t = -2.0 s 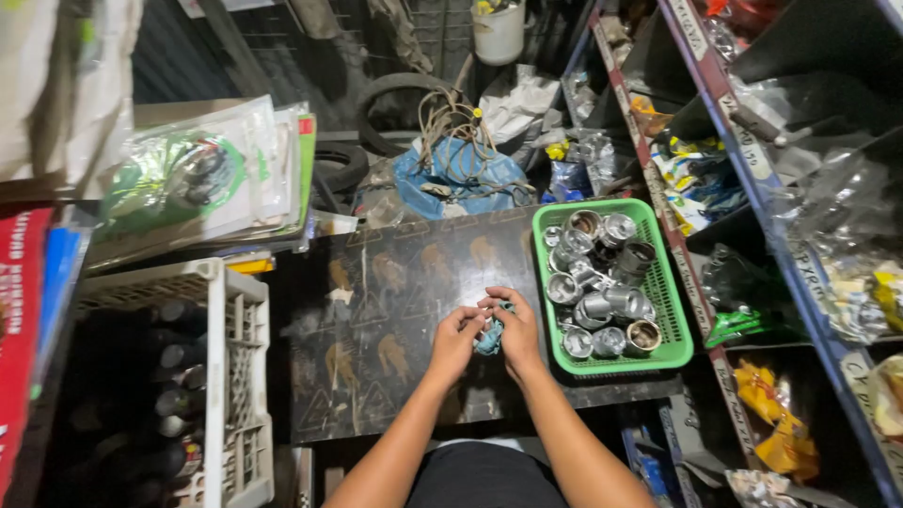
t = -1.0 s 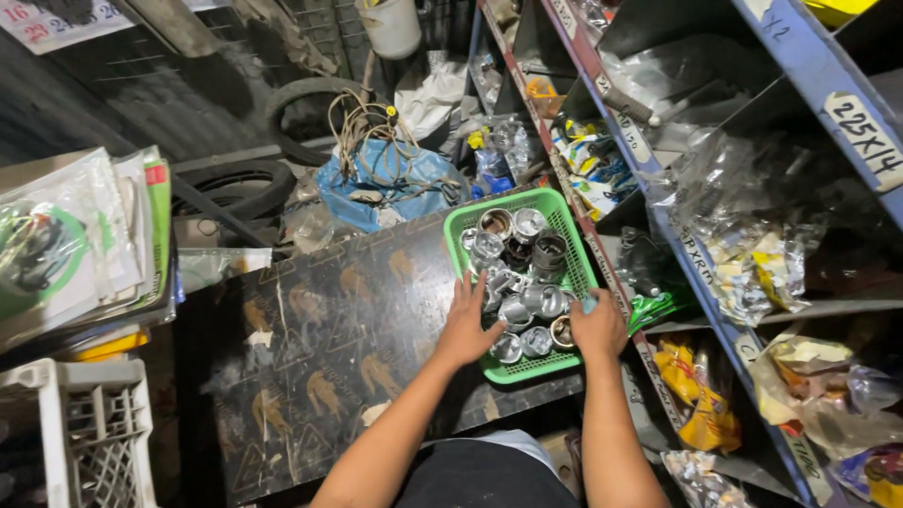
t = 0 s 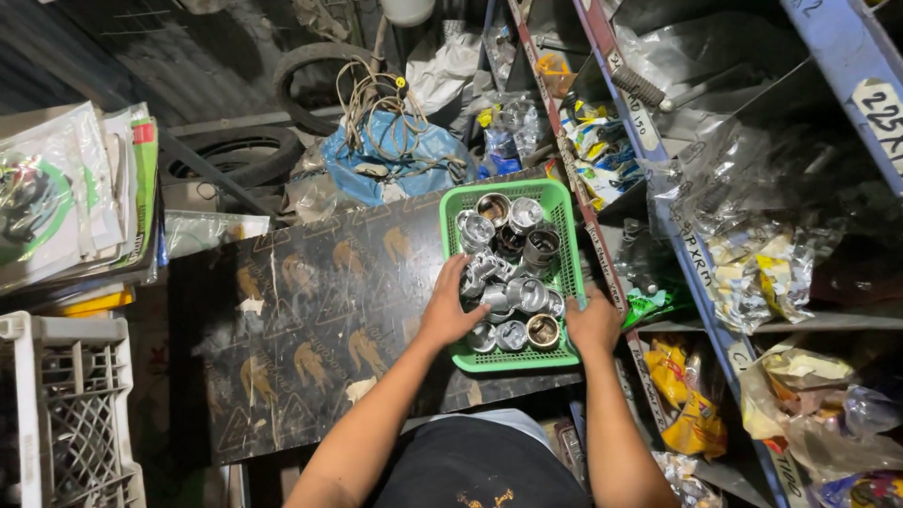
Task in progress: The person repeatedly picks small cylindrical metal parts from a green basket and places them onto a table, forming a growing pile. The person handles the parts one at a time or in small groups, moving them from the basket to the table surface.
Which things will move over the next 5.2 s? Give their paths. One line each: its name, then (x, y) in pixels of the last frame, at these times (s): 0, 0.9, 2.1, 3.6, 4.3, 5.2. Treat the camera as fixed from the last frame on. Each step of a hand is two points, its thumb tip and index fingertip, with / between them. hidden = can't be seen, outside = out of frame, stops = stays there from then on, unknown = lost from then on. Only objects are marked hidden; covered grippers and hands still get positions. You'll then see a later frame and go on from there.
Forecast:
small teal cloth: (581, 301) hidden hidden (354, 330) hidden (313, 311)
small silver piston: hidden hidden hidden (264, 354) (269, 333) (263, 318)
small silver piston: hidden hidden hidden (285, 321) (286, 309) (270, 294)
silver piston: (531, 295) (520, 300) (525, 303) (331, 298) (307, 298) hidden
silver piston: hidden (495, 301) (487, 283) (244, 318) (254, 306) (245, 293)
left hand: (489, 312)/(469, 258) (494, 328)/(493, 248) (493, 319)/(484, 268) (278, 323)/(242, 307) (283, 304)/(254, 299) (267, 292)/(244, 291)
right hand: (570, 300)/(582, 296) (499, 331)/(518, 270) (506, 321)/(513, 287) (321, 297)/(339, 282) (321, 312)/(316, 282) (272, 300)/(280, 279)

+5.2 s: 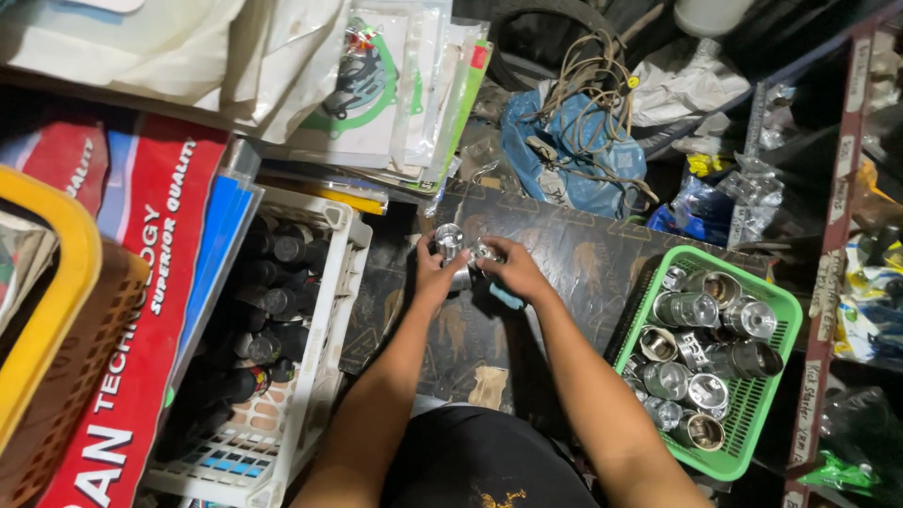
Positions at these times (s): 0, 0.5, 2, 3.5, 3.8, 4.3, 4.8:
small teal cloth: (505, 295) hidden (524, 260) (515, 335) (572, 344) hidden hidden
small silver piston: (460, 278) (448, 284) hidden (464, 252) stops
small silver piston: (477, 258) (477, 243) (490, 245) stops
silver piston: (449, 241) (448, 252) (463, 259) (476, 278) stops
left hand: (468, 251)/(434, 231) (456, 264)/(438, 245) (476, 279)/(452, 246) (491, 288)/(482, 268) (543, 289)/(539, 279) (647, 374)/(672, 350) (651, 381)/(666, 371)
right hand: (476, 265)/(482, 243) (472, 261)/(480, 235) (512, 261)/(525, 248) (509, 306)/(511, 288) (580, 308)/(574, 301) (679, 379)/(707, 372) (668, 377)/(688, 375)

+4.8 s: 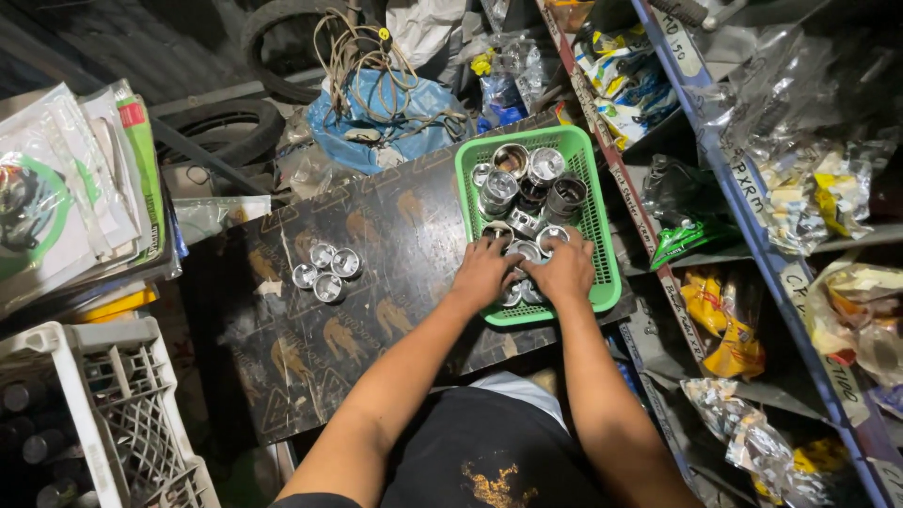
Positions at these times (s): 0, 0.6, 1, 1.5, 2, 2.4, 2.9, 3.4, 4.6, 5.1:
small teal cloth: hidden (558, 258) (558, 277) (512, 260) (436, 282) (428, 305) (429, 307) (430, 310) hidden (417, 304)
brown-stained piston: (497, 234) (493, 237) (497, 235) (447, 220) hidden hidden hidden (359, 288) hidden hidden
large silver piston: (521, 254) (521, 257) (525, 253) (475, 237) (389, 277) (387, 286) (389, 288) (390, 296) stops
silver piston: (552, 240) (555, 247) (559, 241) (507, 216) (418, 254) (408, 267) (401, 261) (399, 265) (393, 270) (390, 269)
left hand: (514, 276)/(521, 260) (503, 264)/(520, 255) (507, 257)/(520, 249) (451, 241)/(473, 230) (376, 296)/(381, 274) (379, 307)/(380, 285) (382, 306)/(381, 282) (395, 313)/(388, 293) (391, 320)/(372, 287) (384, 316)/(370, 286)
right hand: (524, 264)/(543, 250) (543, 255)/(553, 250) (553, 251)/(562, 244) (502, 228)/(512, 216) (410, 267)/(423, 252) (403, 273)/(414, 271) (396, 271)/(407, 263) (400, 283)/(401, 262) (395, 312)/(398, 261) (398, 309)/(402, 262)

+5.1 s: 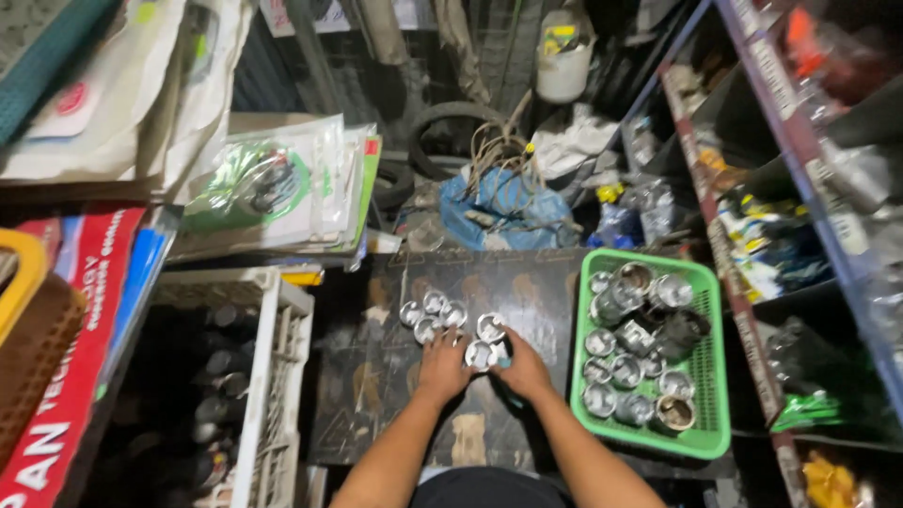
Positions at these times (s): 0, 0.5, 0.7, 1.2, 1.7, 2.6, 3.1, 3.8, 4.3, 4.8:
small teal cloth: (505, 370) (517, 392) (521, 373) (581, 357) hidden hidden hidden (528, 353) (469, 393) (479, 410)
large silver piston: (480, 356) (481, 353) (482, 348) (482, 339) (483, 330) stops
silver piston: (491, 329) (491, 305) stops
silver piston: (622, 296) (622, 296) (622, 296) (622, 296) (622, 296) (626, 284) (616, 292) (481, 307) (417, 359) (430, 360)
silver piston: (635, 337) (635, 337) (635, 337) (635, 337) (622, 324) (619, 329) (621, 328) (531, 312) (442, 359) (456, 368)
left hand: (474, 370)/(468, 338) (476, 368)/(465, 337) (478, 364)/(465, 331) (518, 330)/(523, 314) (584, 331)/(606, 297) (597, 312)/(632, 289) (595, 308)/(606, 304) (476, 331)/(489, 318) (424, 378)/(426, 374) (431, 380)/(437, 375)
right hand: (487, 368)/(502, 326) (497, 365)/(507, 326) (507, 341)/(515, 314) (585, 320)/(590, 307) (609, 331)/(629, 314) (611, 342)/(611, 330) (612, 341)/(612, 330) (523, 325)/(523, 310) (453, 366)/(448, 358) (465, 381)/(461, 372)

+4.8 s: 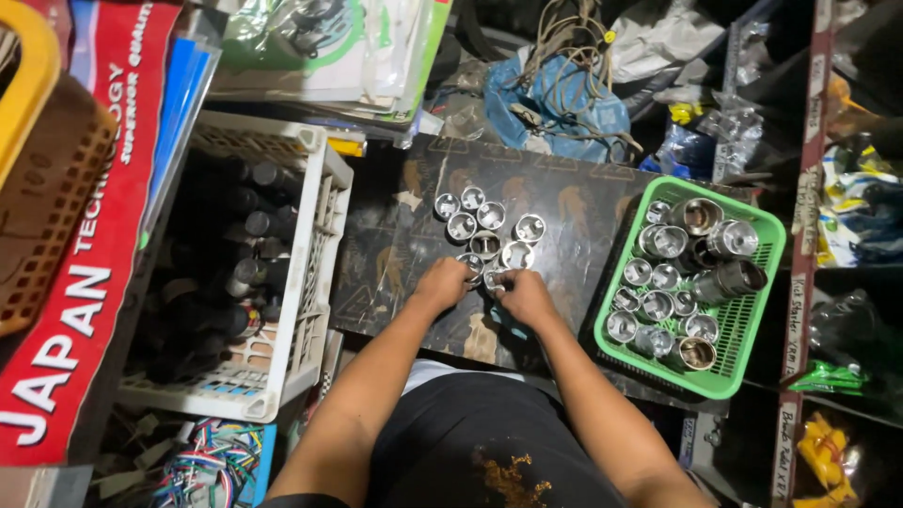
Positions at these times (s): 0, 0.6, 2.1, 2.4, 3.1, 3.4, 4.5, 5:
small teal cloth: (508, 323) (504, 306) hidden hidden hidden (662, 302) hidden hidden
silver piston: (468, 267) (468, 249) stops
silver piston: (497, 279) (496, 260) (507, 244) stops
silver piston: (656, 305) (656, 305) hidden hidden hidden (661, 288) (519, 280) (517, 276)
silver piston: (621, 326) (621, 326) hidden hidden hidden (639, 315) (507, 310) (506, 307)
small silver piston: (626, 299) (626, 299) (621, 302) hidden hidden hidden (499, 279) (501, 278)
left hand: (464, 287)/(470, 282) (466, 267)/(469, 253) (616, 326)/(617, 307) (620, 317)/(612, 304) (640, 304)/(642, 300) (642, 293)/(643, 293) (503, 294)/(499, 287) (502, 300)/(503, 287)
right hand: (499, 294)/(495, 284) (494, 279)/(498, 257) (632, 318)/(643, 305) (643, 325)/(652, 307) (650, 318)/(648, 305) (656, 304)/(660, 287) (518, 296)/(518, 292) (517, 297)/(517, 293)

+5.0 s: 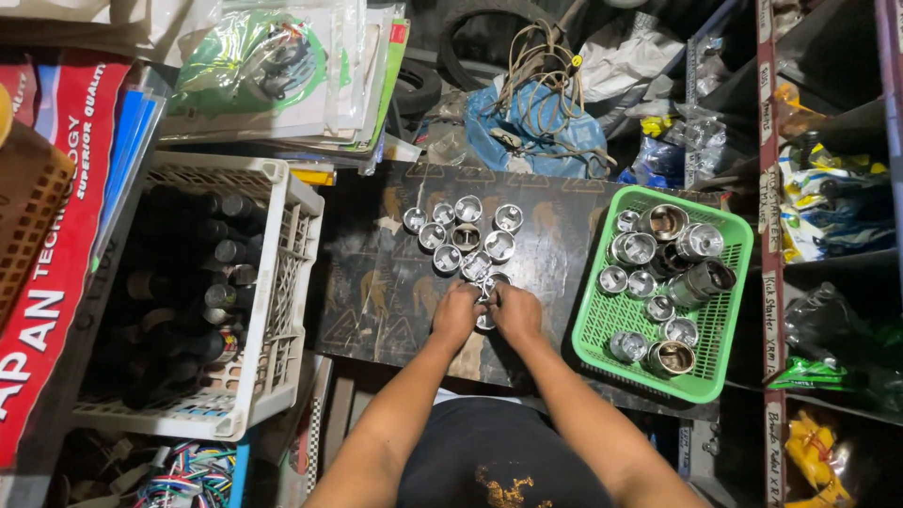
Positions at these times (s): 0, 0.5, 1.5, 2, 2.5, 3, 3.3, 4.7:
small teal cloth: hidden hidden (510, 309) (632, 330) hidden hidden hidden hidden
silver piston: (497, 286) (496, 266) stops
silver piston: (485, 317) (486, 297) stops
small silver piston: (481, 289) (479, 276) (469, 268) stops
left hand: (482, 311)/(482, 298) (479, 295)/(481, 282) (490, 282)/(496, 272) (620, 315)/(631, 298) (657, 369)/(641, 330) (649, 357)/(635, 328) (656, 359)/(642, 333) (658, 358)/(645, 334)
right hand: (496, 307)/(496, 303) (497, 290)/(498, 288) (512, 285)/(510, 278) (658, 308)/(652, 303) (676, 343)/(696, 325) (679, 341)/(706, 319) (677, 339)/(684, 332) (687, 334)/(691, 335)

